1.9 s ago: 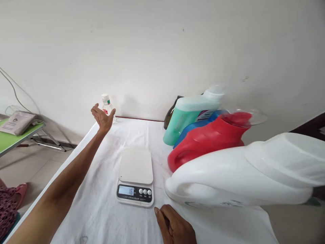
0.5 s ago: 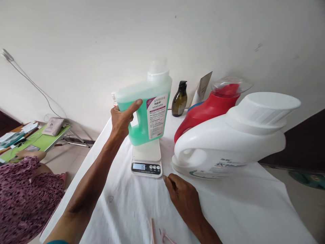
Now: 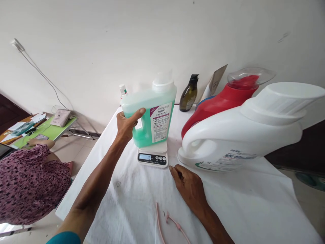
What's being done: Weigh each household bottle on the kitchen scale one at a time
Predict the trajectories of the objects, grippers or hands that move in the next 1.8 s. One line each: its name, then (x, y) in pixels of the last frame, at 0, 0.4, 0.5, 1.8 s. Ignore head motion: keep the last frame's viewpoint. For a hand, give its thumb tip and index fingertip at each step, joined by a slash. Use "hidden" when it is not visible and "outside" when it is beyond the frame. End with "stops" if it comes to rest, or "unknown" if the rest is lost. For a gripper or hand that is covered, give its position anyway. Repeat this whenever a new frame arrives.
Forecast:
left hand: (145, 108)/(131, 118) (129, 106)/(135, 117) (120, 107)/(132, 118) (131, 126)/(132, 138)
right hand: (171, 166)/(179, 181) (170, 167)/(180, 182) (170, 168)/(182, 183) (150, 178)/(158, 189)

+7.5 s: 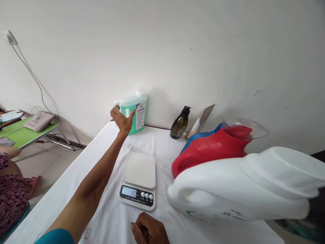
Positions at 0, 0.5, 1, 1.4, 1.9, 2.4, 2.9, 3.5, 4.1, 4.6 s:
red detergent jug: (211, 148) (207, 144) (204, 141) (155, 132) (141, 145) (146, 144) stops

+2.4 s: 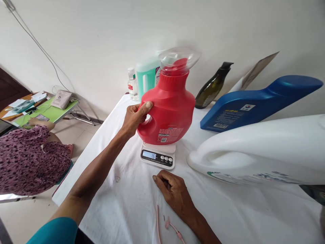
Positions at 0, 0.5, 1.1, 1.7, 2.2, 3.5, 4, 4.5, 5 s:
red detergent jug: (167, 112) (167, 112) (167, 112) (167, 112) (167, 112) (117, 95) (123, 94) (123, 92) (123, 89)
left hand: (152, 100)/(137, 116) (132, 115)/(132, 130) (139, 119)/(132, 130) (140, 120)/(133, 130) (138, 118)/(132, 130) (108, 88)/(103, 103) (117, 85)/(111, 99) (115, 86)/(113, 95) (218, 100)/(203, 103)

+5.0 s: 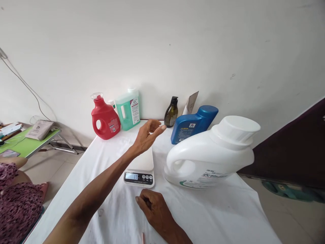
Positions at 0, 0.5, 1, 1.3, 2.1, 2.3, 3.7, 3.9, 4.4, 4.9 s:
white detergent jug: (208, 158) (211, 158) (153, 130) (134, 137) (136, 135) stops
left hand: (166, 126)/(161, 127) (208, 158)/(193, 153) (143, 127)/(133, 135) (122, 132)/(111, 143) (119, 128)/(118, 137) unknown
right hand: (137, 197)/(145, 208) (137, 199)/(146, 207) (137, 196)/(146, 206) (137, 195)/(146, 207) (136, 196)/(145, 208) (140, 196)/(151, 211) (156, 156)/(160, 167) stops

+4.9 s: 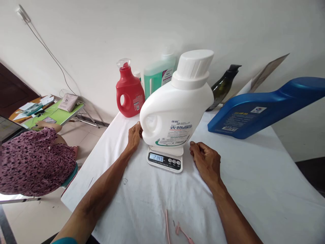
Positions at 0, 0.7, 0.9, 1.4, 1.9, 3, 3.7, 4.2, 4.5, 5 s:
white detergent jug: (174, 113) (169, 111) (147, 101) (130, 103) (132, 103) (131, 101) stops
dark olive pump bottle: (221, 88) (221, 88) (221, 88) (221, 88) (221, 88) (217, 92) (170, 118) (166, 125) stops
left hand: (140, 120)/(141, 132) (157, 101)/(147, 113) (138, 93)/(131, 107) (125, 96)/(122, 106) (121, 93)/(117, 101) (228, 97)/(214, 91) (180, 127)/(172, 117) (174, 135)/(166, 126) (160, 126)/(158, 122) (138, 122)/(141, 132)
right hand: (191, 142)/(192, 154) (192, 141)/(195, 155) (192, 141)/(196, 155) (192, 140)/(196, 154) (193, 141)/(198, 154) (196, 141)/(197, 153) (193, 142)/(196, 154) (192, 142)/(196, 155) stops

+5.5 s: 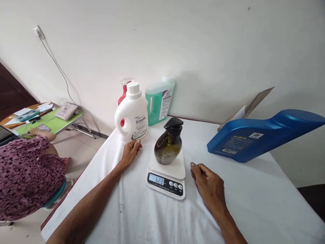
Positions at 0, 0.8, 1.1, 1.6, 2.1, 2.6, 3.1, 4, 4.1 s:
dark olive pump bottle: (168, 144) (168, 144) (168, 144) (169, 144) (163, 129) (163, 114) (168, 115) (172, 116) (172, 116)
left hand: (139, 139)/(141, 149) (140, 140)/(141, 147) (149, 137)/(151, 130) (179, 149)/(161, 124) (177, 135)/(166, 127) (172, 117)/(164, 112) (175, 120)/(161, 114) (267, 139)/(238, 129) (272, 139)/(238, 123)

